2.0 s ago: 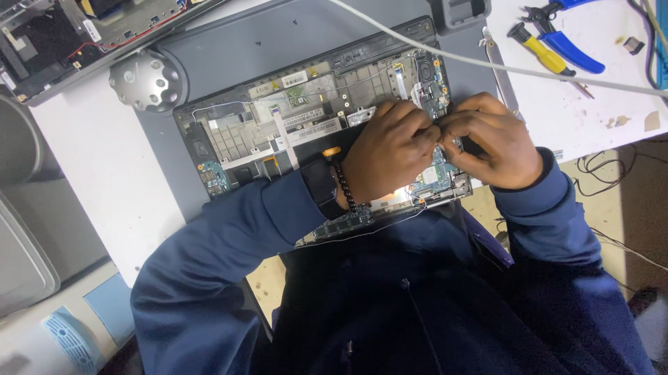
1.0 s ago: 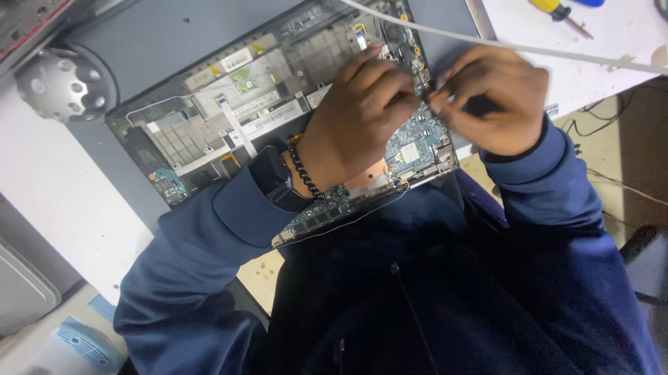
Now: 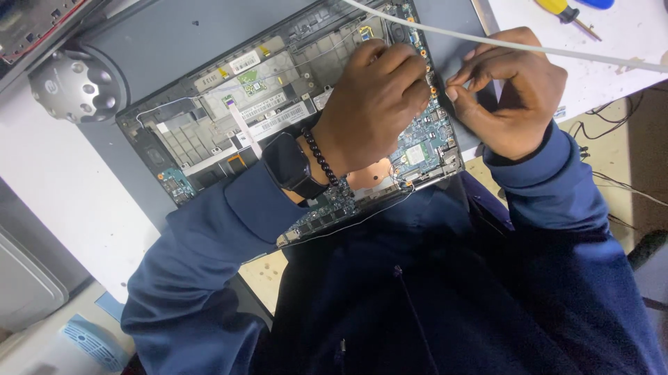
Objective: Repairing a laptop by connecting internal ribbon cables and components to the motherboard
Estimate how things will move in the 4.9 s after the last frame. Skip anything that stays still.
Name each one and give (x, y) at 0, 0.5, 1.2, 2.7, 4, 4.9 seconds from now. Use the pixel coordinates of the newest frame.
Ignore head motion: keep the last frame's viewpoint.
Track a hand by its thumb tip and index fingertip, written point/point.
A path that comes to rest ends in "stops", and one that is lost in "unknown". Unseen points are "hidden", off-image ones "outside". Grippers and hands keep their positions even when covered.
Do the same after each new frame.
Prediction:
thin speaker wire with white connector: (292, 67) (292, 67) (295, 68) (295, 70) (300, 75) (301, 78)
left hand: (398, 93)/(408, 104) (419, 87)/(413, 99) (432, 94)/(424, 104) (424, 95)/(410, 107) (420, 81)/(415, 92) (425, 92)/(417, 101)
right hand: (450, 75)/(477, 87) (454, 71)/(478, 83) (460, 63)/(486, 80) (472, 59)/(496, 72) (470, 58)/(495, 70) (453, 136)/(446, 111)

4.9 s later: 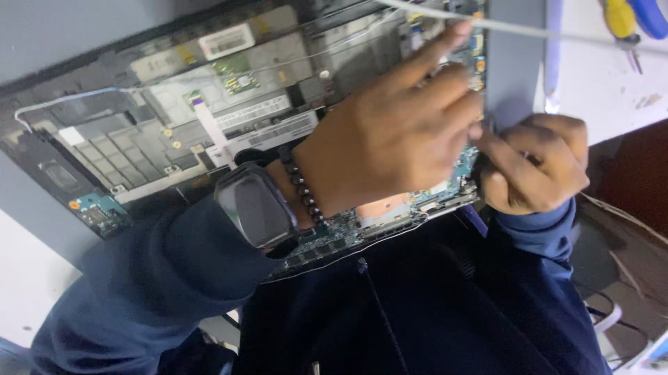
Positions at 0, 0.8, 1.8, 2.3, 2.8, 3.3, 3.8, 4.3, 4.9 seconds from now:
thin speaker wire with white connector: (303, 58) (324, 49) (288, 66) (265, 72) (280, 78) (310, 71) (318, 59) (299, 77) (309, 78)
left hand: (485, 119)/(470, 126) (429, 132)/(447, 116) (440, 53)/(500, 68) (433, 37)/(484, 17) (445, 50)/(437, 72) (484, 96)/(502, 87) (465, 77)/(441, 106) (483, 52)/(487, 70) (477, 60)/(480, 69)
right hand: (490, 165)/(483, 131) (471, 156)/(473, 135) (517, 104)/(526, 97) (478, 122)/(490, 135) (516, 109)/(510, 119) (516, 109)/(523, 105) (525, 106)/(538, 87) (515, 123)/(493, 92) (503, 133)/(529, 74)

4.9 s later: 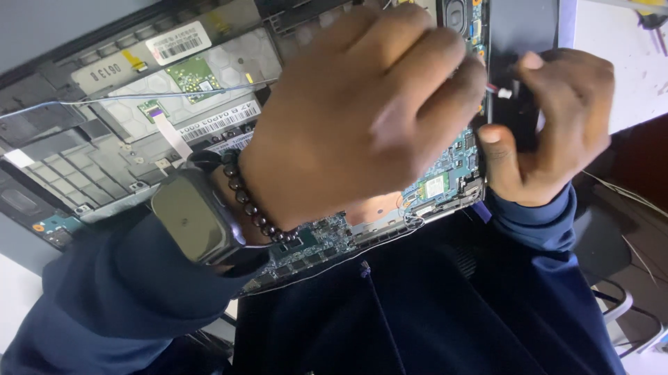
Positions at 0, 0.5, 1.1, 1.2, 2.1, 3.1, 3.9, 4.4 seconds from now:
thin speaker wire with white connector: (263, 83) (285, 74) (286, 68) (286, 69) (292, 67) (276, 68) (266, 68) hidden
left hand: (458, 57)/(462, 66) (469, 117)/(455, 121) (469, 126)/(461, 132) (472, 127)/(463, 130) (478, 129)/(455, 130) (472, 118)/(423, 135) (483, 93)/(441, 115) (465, 98)/(468, 116)
right hand: (493, 136)/(525, 66) (553, 96)/(559, 75) (544, 100)/(545, 81) (541, 104)/(543, 82) (539, 103)/(543, 82) (546, 108)/(548, 84) (519, 117)/(513, 102) (521, 105)/(545, 91)

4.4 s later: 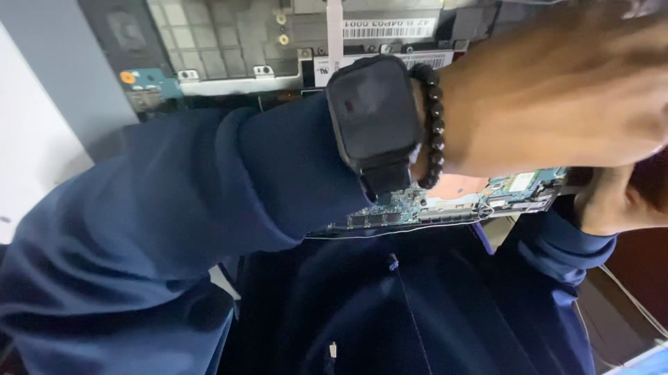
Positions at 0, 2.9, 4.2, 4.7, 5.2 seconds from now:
thin speaker wire with white connector: hidden (461, 4) outside outside outside
left hand: (617, 92)/(618, 110) outside outside outside outside
right hand: (623, 127)/(661, 118) outside (504, 10)/outside (498, 3)/outside outside

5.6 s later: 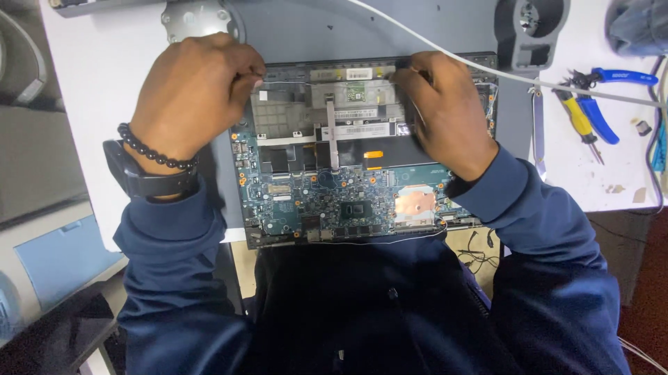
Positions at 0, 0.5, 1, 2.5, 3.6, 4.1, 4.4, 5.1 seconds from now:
thin speaker wire with white connector: (381, 80) (381, 81) (386, 75) (388, 76) (396, 74) (395, 76) (390, 77) (410, 77)
left hand: (249, 75)/(258, 75) (282, 82)/(284, 85) (289, 72)/(290, 72) (307, 83)/(324, 80) (301, 78)/(317, 79) (298, 87)/(320, 84) (339, 91)/(346, 87) (380, 74)/(396, 69)
right hand: (412, 87)/(397, 71) (420, 89)/(392, 79) (416, 75)/(401, 67) (409, 77)/(401, 76) (435, 73)/(410, 70) (444, 71)/(426, 74) (453, 77)/(427, 79) (460, 67)/(446, 64)

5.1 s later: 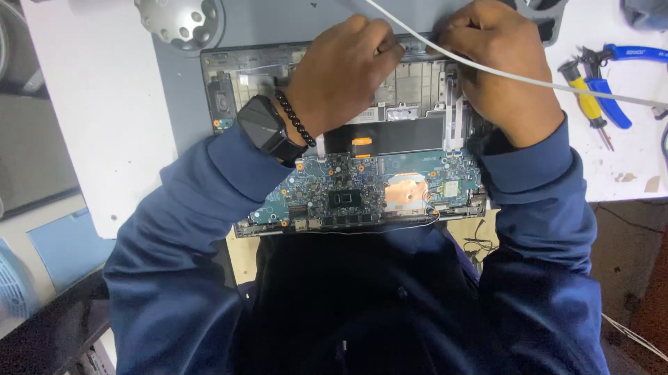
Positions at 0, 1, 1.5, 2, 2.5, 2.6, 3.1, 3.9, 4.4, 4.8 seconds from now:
thin speaker wire with white connector: (402, 56) (407, 56) (401, 58) (397, 60) (408, 58) (408, 58) (413, 57) (440, 51) (446, 51) (452, 52)
left hand: (370, 53)/(387, 48) (376, 56)/(390, 59) (383, 58)/(390, 58) (377, 50)/(385, 61) (385, 61)/(405, 56) (385, 64)/(409, 55) (400, 76)/(410, 56) (435, 66)/(431, 57) (443, 92)/(447, 57) (447, 96)/(450, 55)
right hand: (456, 44)/(441, 40) (451, 53)/(432, 46) (440, 45)/(419, 50) (440, 52)/(423, 53) (444, 45)/(431, 52) (444, 49)/(429, 52) (454, 51)/(441, 52) (464, 41)/(461, 46) (513, 47)/(480, 38) (465, 76)/(481, 51)

